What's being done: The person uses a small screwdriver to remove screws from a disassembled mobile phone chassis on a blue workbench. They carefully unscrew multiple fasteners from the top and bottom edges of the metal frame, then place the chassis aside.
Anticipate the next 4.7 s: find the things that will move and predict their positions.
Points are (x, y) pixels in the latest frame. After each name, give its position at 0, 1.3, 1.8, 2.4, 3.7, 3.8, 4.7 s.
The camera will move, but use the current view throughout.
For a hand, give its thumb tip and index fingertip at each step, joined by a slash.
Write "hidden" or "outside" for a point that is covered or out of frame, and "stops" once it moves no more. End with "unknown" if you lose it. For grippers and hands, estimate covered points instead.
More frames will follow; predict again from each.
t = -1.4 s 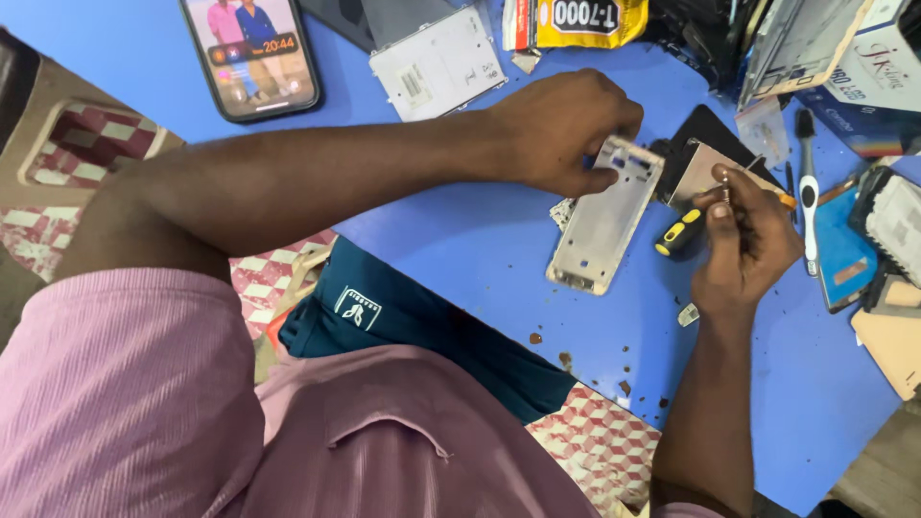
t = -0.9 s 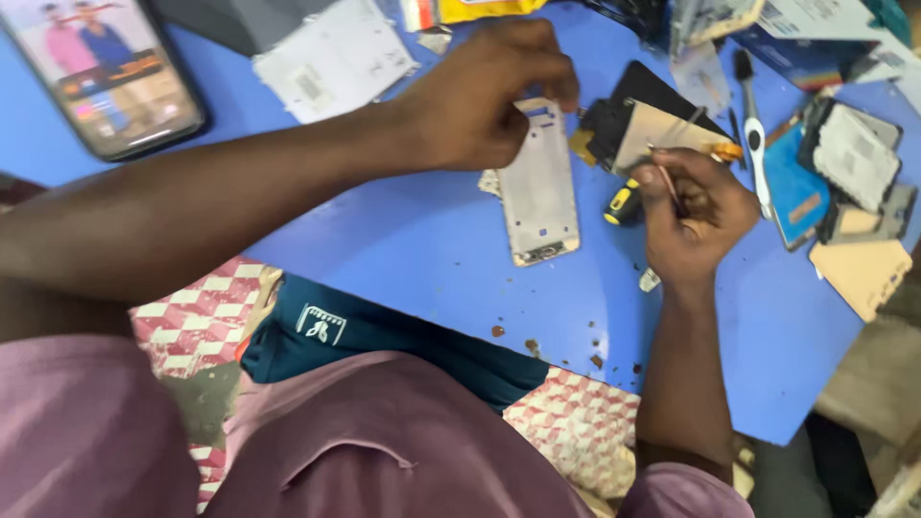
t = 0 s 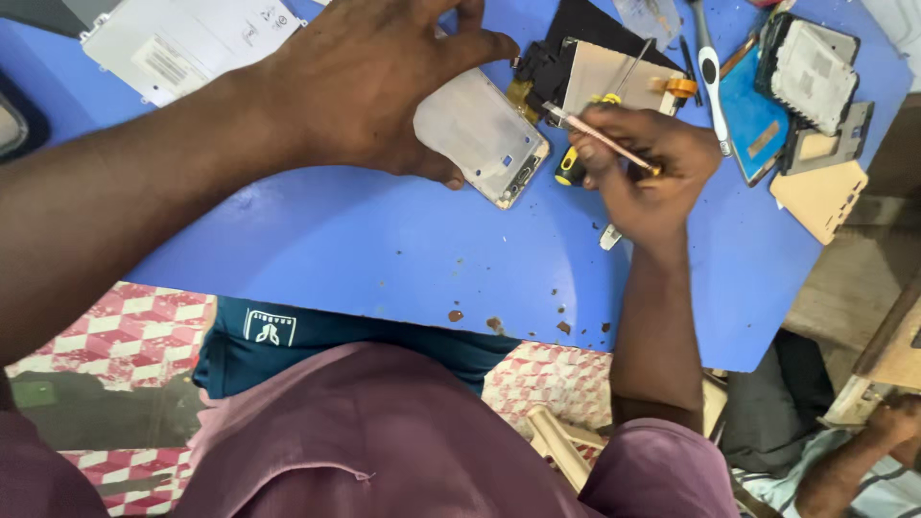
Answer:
silver metal phone chassis: (472, 129) hidden (465, 172) (473, 185) (467, 179) stops
thin rose-gold screwdriver: (602, 138) (566, 156) (527, 161) (497, 145) (494, 142) (494, 144) (491, 150)
right hand: (588, 138)/(598, 122) (554, 161)/(560, 142) (525, 166)/(536, 147) (497, 160)/(496, 128) (489, 149)/(483, 126) (491, 150)/(484, 125) (487, 156)/(476, 132)

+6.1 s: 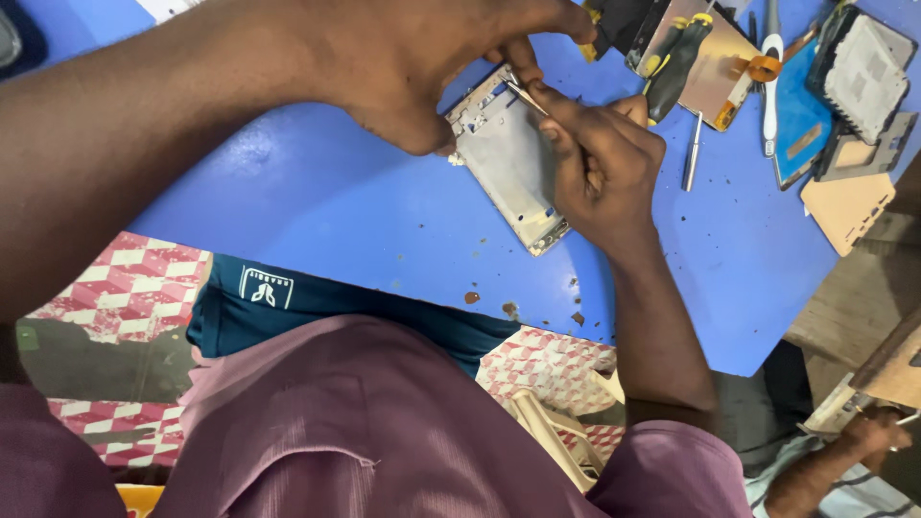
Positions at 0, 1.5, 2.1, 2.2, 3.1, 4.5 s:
silver metal phone chassis: (512, 160) (482, 166) (465, 173) (467, 173) stops
thin rose-gold screwdriver: (547, 115) (575, 108) (591, 124) stops
left hand: (446, 141)/(588, 32) (468, 135)/(555, 43) (481, 133)/(546, 82) (479, 138)/(527, 97) (486, 141)/(514, 104) (490, 142)/(514, 108)
right hand: (546, 123)/(543, 96) (571, 110)/(568, 82) (585, 128)/(576, 112) stops

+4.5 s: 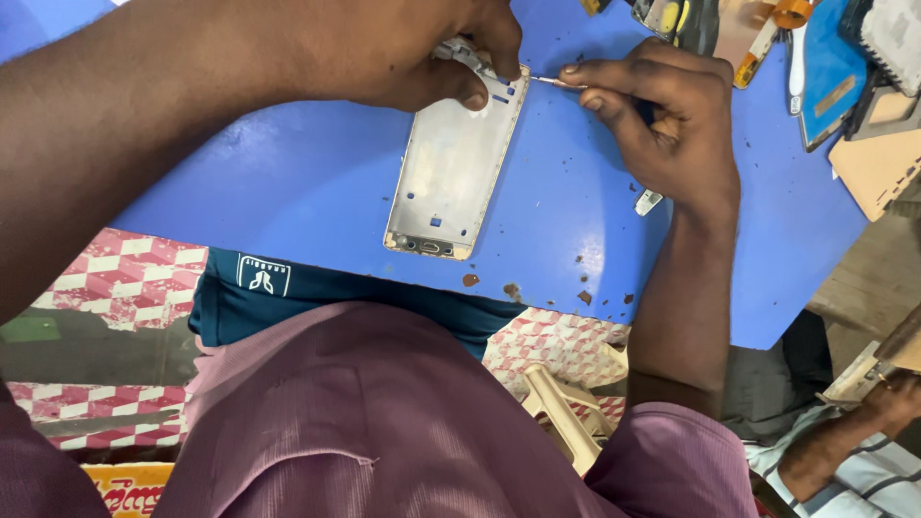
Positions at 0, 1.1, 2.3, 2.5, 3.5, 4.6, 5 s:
left hand: (480, 111)/(505, 72) (482, 108)/(507, 69) (477, 109)/(503, 69) (483, 109)/(509, 71) (479, 112)/(506, 74) (492, 119)/(526, 78) (486, 116)/(512, 76)

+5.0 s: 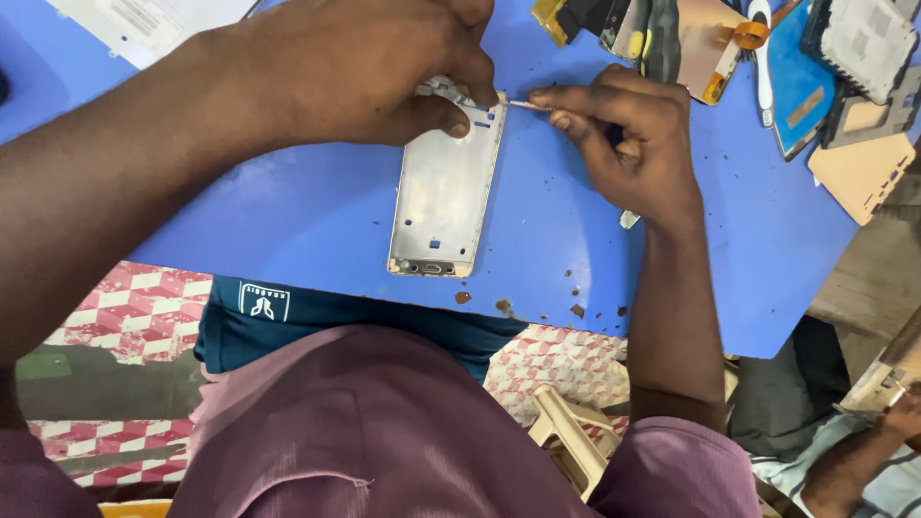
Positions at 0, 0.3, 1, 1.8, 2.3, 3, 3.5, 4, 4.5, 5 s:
left hand: (460, 142)/(483, 105) (456, 138)/(477, 104) (461, 144)/(484, 106) (470, 145)/(499, 106) (482, 139)/(507, 101) (469, 140)/(493, 104) (465, 136)/(492, 100) (467, 136)/(491, 99) (465, 137)/(488, 103) (465, 143)/(490, 109)

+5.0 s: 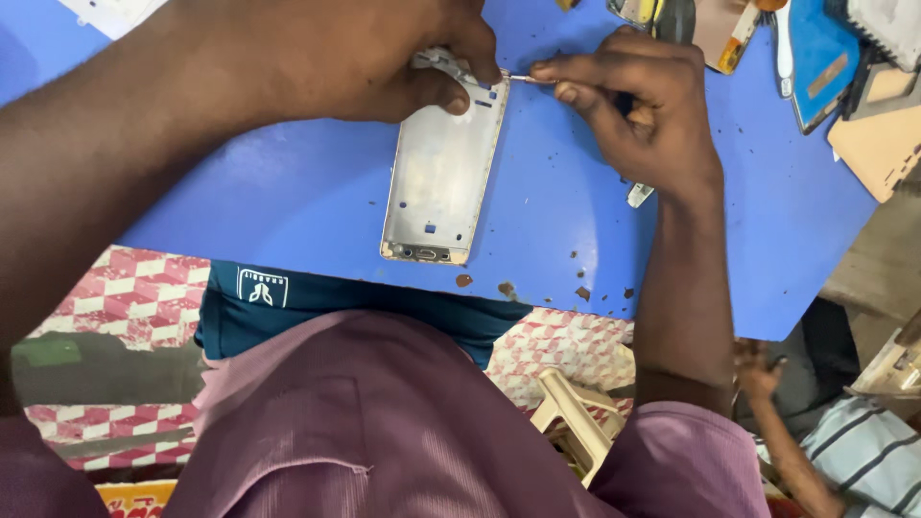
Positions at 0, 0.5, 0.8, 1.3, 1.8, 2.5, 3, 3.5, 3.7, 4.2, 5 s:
thin rose-gold screwdriver: (568, 85) (570, 74) (572, 79) (576, 75) (581, 74) (586, 73) (584, 70) (581, 75) stops
right hand: (561, 84)/(551, 68) (567, 77)/(557, 63) (566, 78)/(556, 66) (571, 78)/(560, 61) (574, 78)/(566, 67) (578, 75)/(569, 63) (582, 74)/(571, 60) (583, 72)/(572, 59) (578, 74)/(570, 63) (577, 74)/(569, 64) (567, 81)/(558, 64)

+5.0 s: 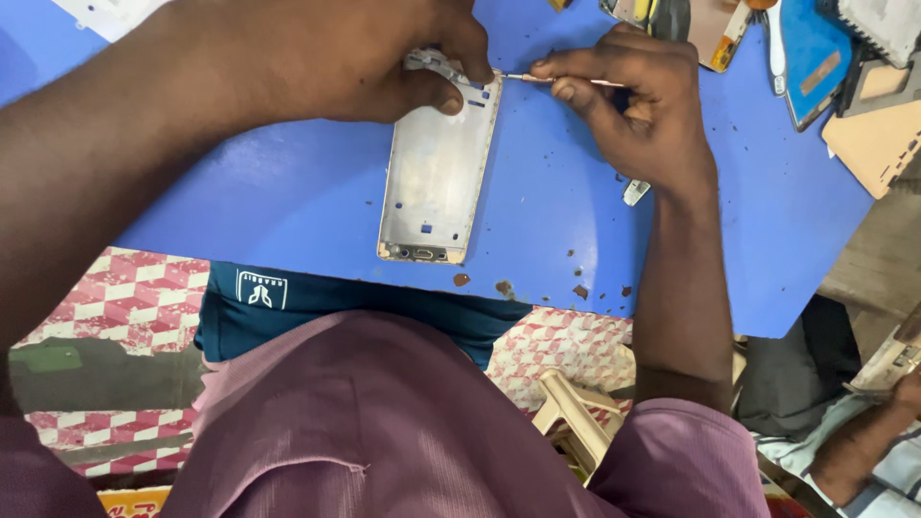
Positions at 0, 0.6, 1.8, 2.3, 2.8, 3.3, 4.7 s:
silver metal phone chassis: (440, 160) (440, 156) (477, 149) (480, 147) (480, 157) (486, 148) (393, 86)
thin rose-gold screwdriver: (566, 81) (570, 79) (532, 73) (518, 70) (534, 81) (536, 69) (556, 73)
left hand: (457, 108)/(483, 69) (449, 104)/(475, 67) (443, 107)/(453, 22) (447, 115)/(449, 38) (449, 119)/(455, 42) (447, 114)/(452, 42) (459, 62)/outside
right hand: (557, 84)/(548, 68) (555, 80)/(550, 68) (533, 79)/(524, 47) (542, 79)/(512, 52) (556, 75)/(523, 57) (564, 78)/(523, 54) (555, 74)/(546, 56)

